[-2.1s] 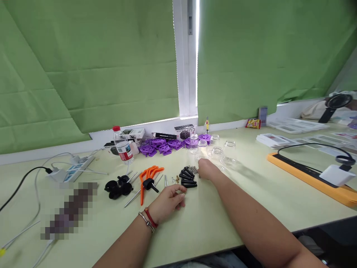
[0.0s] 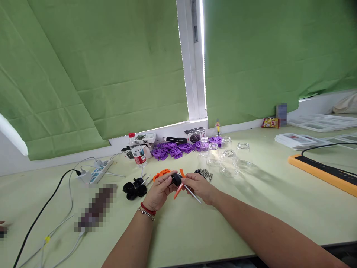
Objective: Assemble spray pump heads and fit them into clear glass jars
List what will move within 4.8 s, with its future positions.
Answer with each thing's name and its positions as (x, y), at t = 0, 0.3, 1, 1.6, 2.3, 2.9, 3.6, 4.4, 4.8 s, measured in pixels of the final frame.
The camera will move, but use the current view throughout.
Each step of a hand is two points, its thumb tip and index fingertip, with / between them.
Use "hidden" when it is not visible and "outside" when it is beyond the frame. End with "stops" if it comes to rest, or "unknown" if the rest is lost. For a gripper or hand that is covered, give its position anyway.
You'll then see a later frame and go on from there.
black spray pump head: (176, 179) (177, 180) (174, 180) (176, 182) (172, 182) (162, 185) (162, 185) (163, 201) (158, 195)
orange trigger lever: (180, 187) (182, 187) (181, 181) (184, 187) (174, 196) (162, 191) (159, 205) (159, 205) (151, 206)
long metal tube: (192, 194) (196, 193) (195, 196) (195, 197) (183, 206) (170, 201) (169, 201) (167, 223) (165, 212)
small metal pin: hidden hidden hidden hidden hidden (178, 180) (179, 187) (174, 190) hidden
left hand: (172, 177)/(178, 173) (171, 180)/(176, 173) (173, 179)/(173, 180) (175, 179)/(176, 181) (180, 184)/(178, 175) (166, 177)/(165, 181) (165, 177)/(163, 185) (174, 195)/(173, 198) (166, 186)/(160, 191)
right hand: (181, 179)/(184, 186) (183, 178)/(184, 185) (181, 182)/(180, 176) (183, 183)/(180, 174) (178, 187)/(182, 186) (185, 180)/(188, 187) (185, 186)/(185, 191) (181, 190)/(181, 196) (181, 188)/(183, 192)

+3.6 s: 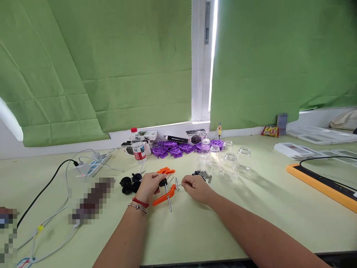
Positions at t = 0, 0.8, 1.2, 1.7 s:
black spray pump head: (163, 182) (163, 199) (158, 192) (158, 182)
orange trigger lever: (166, 197) (166, 197) (156, 201) (161, 187)
long metal tube: (168, 199) (166, 221) (164, 210) (172, 191)
left hand: (167, 175)/(164, 182) (174, 193)/(173, 196) (167, 184)/(160, 188) (163, 169)/(158, 178)
right hand: (186, 185)/(185, 190) (182, 189)/(182, 195) (181, 187)/(183, 191) (178, 182)/(172, 182)

